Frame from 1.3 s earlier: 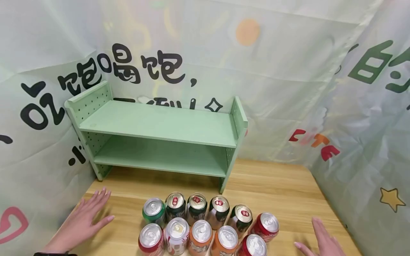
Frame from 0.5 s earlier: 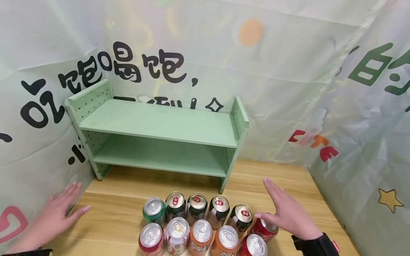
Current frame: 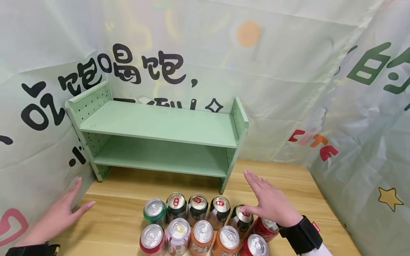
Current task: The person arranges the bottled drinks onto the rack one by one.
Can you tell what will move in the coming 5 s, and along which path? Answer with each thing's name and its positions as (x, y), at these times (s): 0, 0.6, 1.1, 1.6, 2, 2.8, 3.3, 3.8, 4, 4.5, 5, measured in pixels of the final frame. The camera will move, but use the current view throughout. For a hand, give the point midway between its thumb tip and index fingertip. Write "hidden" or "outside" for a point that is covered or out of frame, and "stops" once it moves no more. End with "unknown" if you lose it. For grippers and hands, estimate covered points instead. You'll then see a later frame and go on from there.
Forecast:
green two-tier rack: (158, 136) (158, 136) (158, 136) (158, 136) (161, 138) (161, 137) (161, 137) (164, 140) (167, 141) (171, 143) (175, 143)
left hand: (87, 190) (85, 179) (87, 163) (86, 155) (93, 151) (92, 149) (92, 152) (93, 154) (95, 155) (98, 157) (100, 158)
right hand: (247, 191) (243, 176) (245, 164) (244, 157) (236, 158) (237, 158) (239, 158) (242, 159) (244, 161) (248, 162) (252, 165)

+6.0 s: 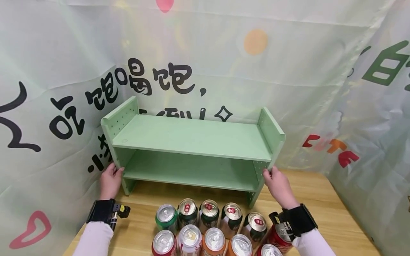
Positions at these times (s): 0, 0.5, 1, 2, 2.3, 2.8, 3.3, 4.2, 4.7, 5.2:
green two-tier rack: (192, 150) (196, 151) (198, 151) (202, 153) (204, 152) (207, 154) (210, 154) (218, 157) (221, 159) (225, 162)
left hand: (123, 165) (128, 167) (128, 167) (133, 168) (133, 168) (137, 168) (140, 168) (145, 170) (148, 172) (150, 174)
right hand: (269, 172) (274, 174) (276, 173) (281, 175) (283, 175) (287, 177) (291, 178) (299, 179) (305, 181) (310, 189)

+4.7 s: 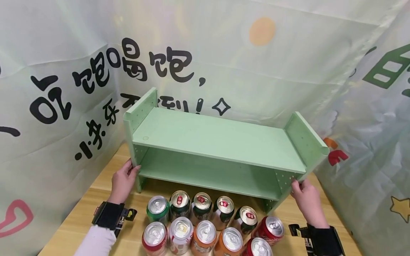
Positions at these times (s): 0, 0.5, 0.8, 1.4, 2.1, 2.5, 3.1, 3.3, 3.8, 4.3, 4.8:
green two-tier rack: (217, 154) (220, 157) (222, 158) stops
left hand: (140, 163) (142, 165) (144, 166) (144, 167) (145, 170) (144, 169) (140, 174) (139, 178) (140, 184) (146, 193) (140, 206)
right hand: (298, 180) (302, 188) (305, 189) (307, 191) (309, 193) (309, 192) (305, 193) (304, 198) (292, 204) (251, 207) (205, 219)

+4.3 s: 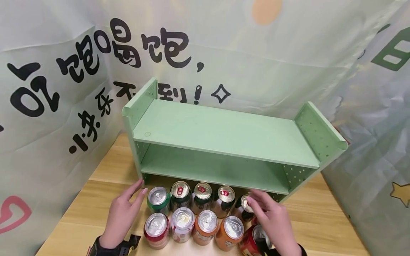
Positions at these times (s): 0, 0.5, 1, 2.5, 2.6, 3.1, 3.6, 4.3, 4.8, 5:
left hand: (146, 186) (140, 199) (136, 222) (162, 235) (162, 234) (160, 232) (161, 233) (159, 237) (158, 234) (160, 230)
right hand: (253, 198) (207, 211) (167, 223) (151, 232) (152, 232) (152, 232) (154, 229) (153, 233) (150, 228) (153, 219)

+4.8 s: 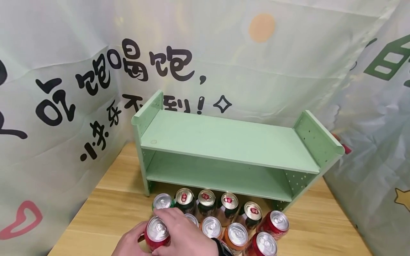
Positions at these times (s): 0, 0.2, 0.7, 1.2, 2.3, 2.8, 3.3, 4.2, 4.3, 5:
red and purple cola can: (158, 235) (160, 228) (175, 215) (187, 205) (207, 161) (210, 146) (240, 141) (287, 143) (289, 145) (293, 143)
left hand: (163, 239) (165, 235) (177, 224) (188, 217) (207, 171) (212, 156) (243, 151) (291, 152) (294, 153) (299, 147)
right hand: (155, 231) (158, 221) (172, 214) (185, 204) (206, 156) (209, 140) (240, 134) (293, 135) (297, 136) (299, 135)

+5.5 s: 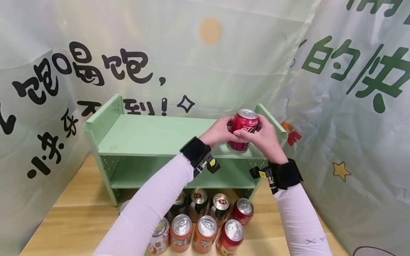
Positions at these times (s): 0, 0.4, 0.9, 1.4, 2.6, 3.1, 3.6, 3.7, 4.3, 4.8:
red and purple cola can: (243, 129) (241, 126) (240, 123) (239, 120) (239, 114) stops
left hand: (246, 130) (245, 127) (244, 126) (241, 122) (237, 116) (227, 118) (210, 132) (204, 136) (174, 171) (159, 200)
right hand: (247, 123) (247, 119) (245, 117) (244, 114) (247, 106) (251, 107) (215, 125) (209, 128) (188, 160) (164, 190)

